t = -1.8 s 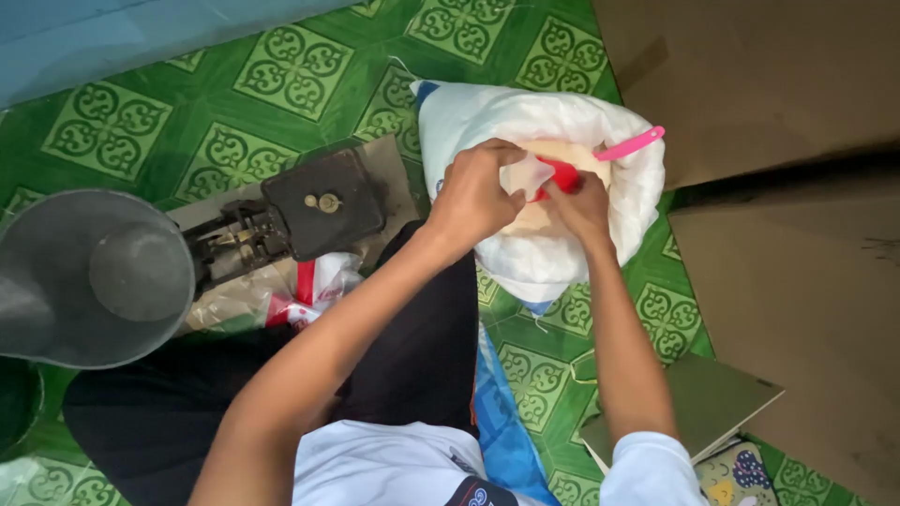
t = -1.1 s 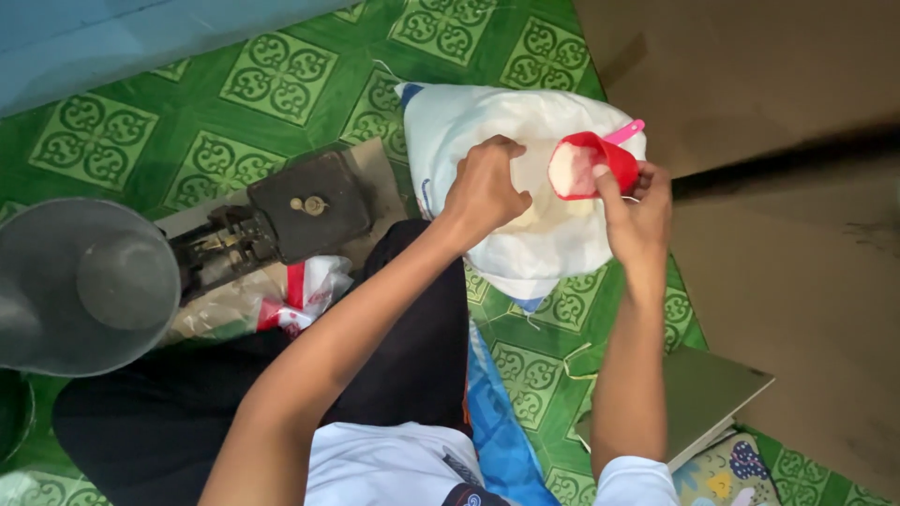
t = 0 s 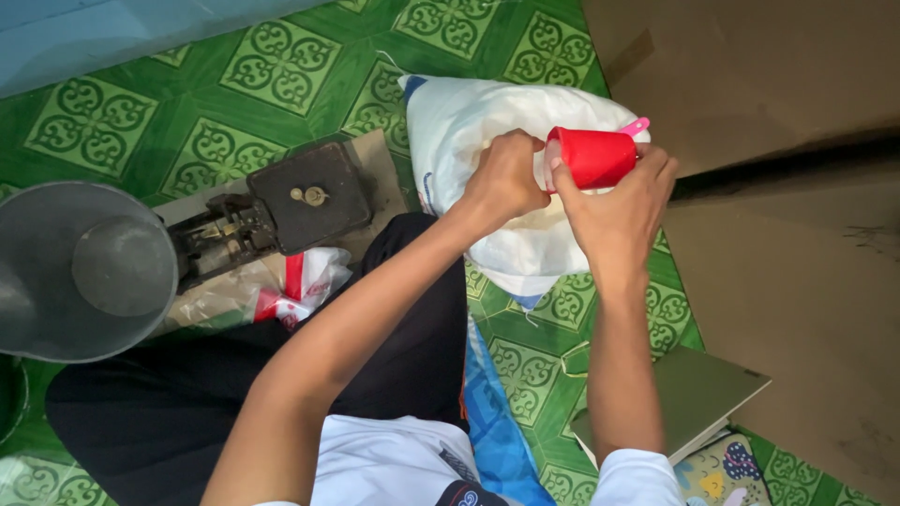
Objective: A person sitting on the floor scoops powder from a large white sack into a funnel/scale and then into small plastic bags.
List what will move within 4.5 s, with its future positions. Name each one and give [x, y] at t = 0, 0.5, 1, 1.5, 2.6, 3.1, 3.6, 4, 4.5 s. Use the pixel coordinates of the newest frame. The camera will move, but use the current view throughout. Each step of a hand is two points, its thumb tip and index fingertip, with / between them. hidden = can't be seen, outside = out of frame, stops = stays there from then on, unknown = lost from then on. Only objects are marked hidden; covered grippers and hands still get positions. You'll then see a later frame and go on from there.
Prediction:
red plastic cup: [592, 159] [594, 154] [585, 145] [602, 152] [565, 179] [602, 158] [588, 157] [592, 154] [586, 148]
small clear plastic bag: [540, 171] [542, 170] [539, 173] [537, 175] [521, 172] [536, 171] [537, 167] stops
left hand: [547, 200]/[539, 150] [551, 196]/[546, 147] [547, 191]/[542, 142] [528, 193]/[527, 140] [520, 187]/[523, 138] [529, 189]/[528, 140] [542, 191]/[542, 142] [545, 193]/[547, 144] [544, 183]/[547, 152]
right hand: [557, 169]/[631, 153] [553, 170]/[635, 141] [542, 163]/[633, 126] [599, 152]/[647, 153] [567, 176]/[588, 185] [609, 160]/[643, 160] [560, 162]/[629, 151] [557, 168]/[632, 144] [544, 167]/[627, 131]

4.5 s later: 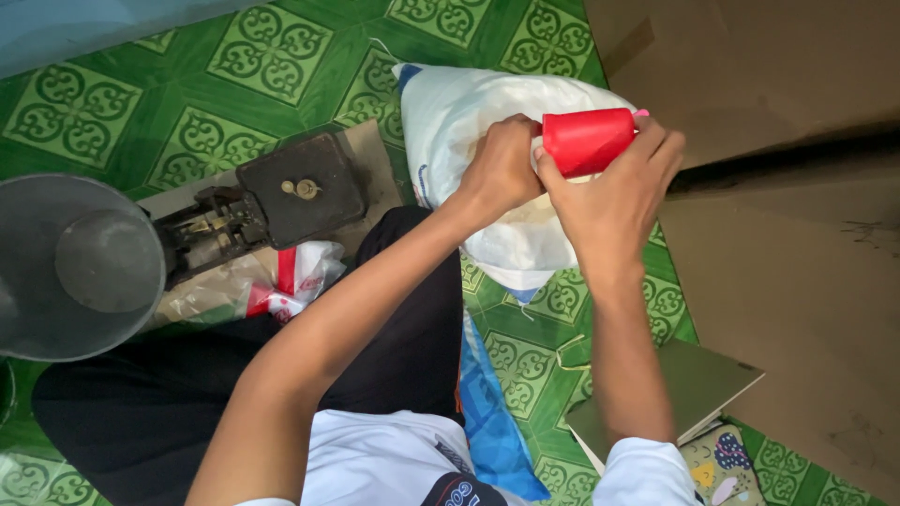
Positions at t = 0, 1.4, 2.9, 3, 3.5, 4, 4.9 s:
red plastic cup: [588, 142] [542, 194] stops
small clear plastic bag: [537, 156] [532, 167] [536, 172] [538, 172] [536, 165] [536, 163] [504, 159]
left hand: [543, 177]/[547, 145] [527, 189]/[527, 142] [511, 166]/[522, 158] [512, 171]/[522, 157] [519, 168]/[527, 144] [525, 167]/[530, 143] [483, 150]/[495, 120]
right hand: [544, 161]/[631, 125] [575, 174]/[575, 166] [555, 170]/[560, 183] [558, 169]/[565, 181] [553, 171]/[559, 172] [542, 173]/[552, 174] [537, 171]/[531, 172]

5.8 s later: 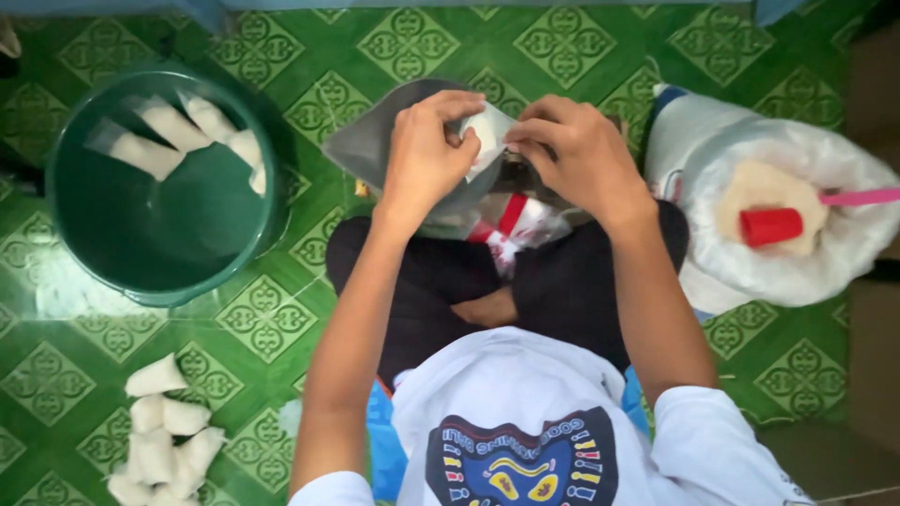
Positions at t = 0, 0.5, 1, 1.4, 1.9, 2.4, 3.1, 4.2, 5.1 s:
small clear plastic bag: [485, 138] [465, 151] [485, 146] [488, 150] [481, 152] [475, 156] [493, 149] [517, 143] [517, 143]
left hand: [467, 133]/[487, 115] [448, 149]/[461, 130] [473, 152]/[478, 136] [480, 149]/[486, 139] [462, 140]/[466, 120] [447, 154]/[452, 130] [480, 147]/[485, 120] outside [684, 272]/[694, 229]
right hand: [515, 139]/[509, 141] [488, 162]/[481, 157] [505, 162]/[498, 157] [502, 172]/[497, 157] [507, 146]/[502, 120] [513, 130]/[502, 108] [512, 160]/[505, 133] [795, 238]/[831, 182] [793, 234]/[823, 207]

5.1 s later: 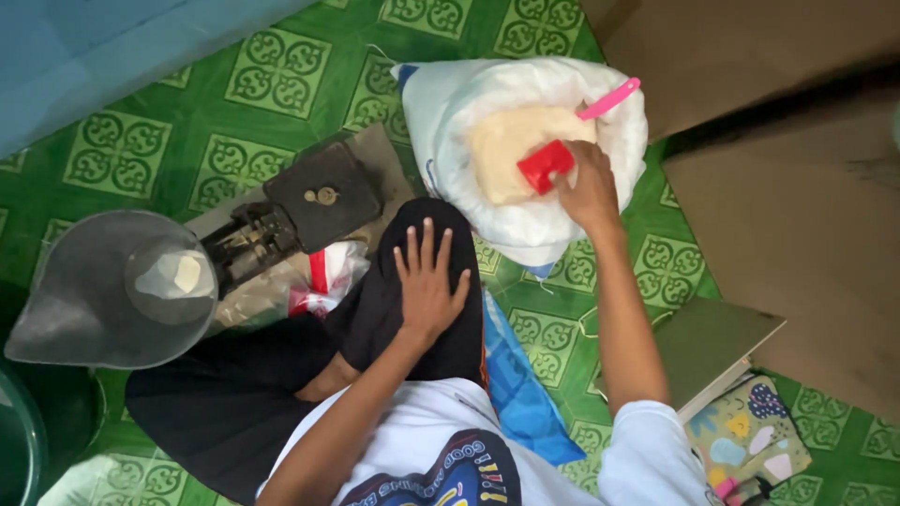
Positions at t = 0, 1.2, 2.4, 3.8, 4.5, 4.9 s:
red plastic cup: [547, 164] [586, 148] [553, 154] [538, 141] [532, 138] [562, 145]
right hand: [554, 179]/[566, 142] [568, 169]/[600, 138] [529, 167]/[574, 155] [519, 134]/[571, 146] [512, 156]/[540, 140] [564, 137]/[575, 143]

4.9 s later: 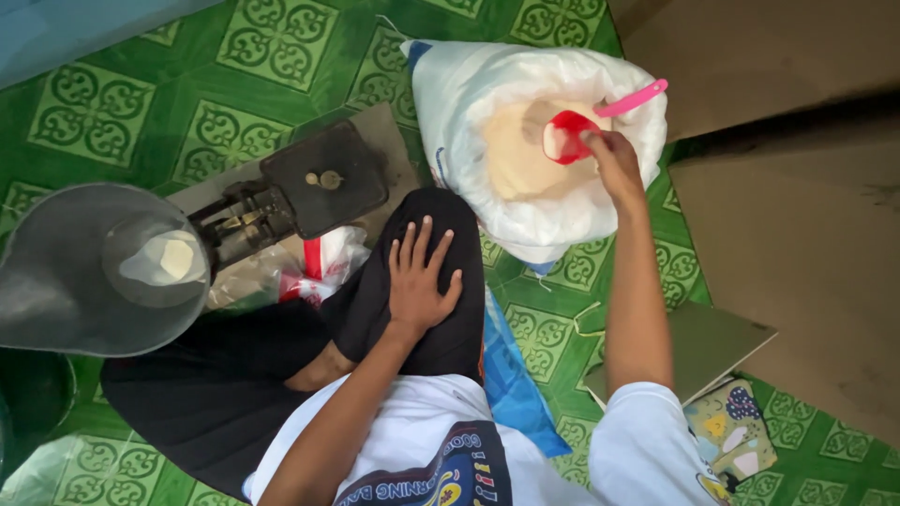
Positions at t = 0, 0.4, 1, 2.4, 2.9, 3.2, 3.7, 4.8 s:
red plastic cup: [571, 138] [581, 143] [584, 142] [250, 210] [146, 249] [141, 257] [122, 259] [110, 267]
left hand: [459, 271]/[453, 231] [459, 271]/[452, 231] [458, 271]/[451, 232] [367, 364]/[333, 328] [355, 356]/[328, 325] [356, 351]/[338, 322] stops
right hand: [581, 132]/[590, 139] [598, 138]/[596, 141] [593, 158]/[605, 128] [246, 216]/[274, 168] [150, 272]/[163, 215] [135, 277]/[155, 225] [130, 279]/[128, 236] [130, 289]/[112, 252]

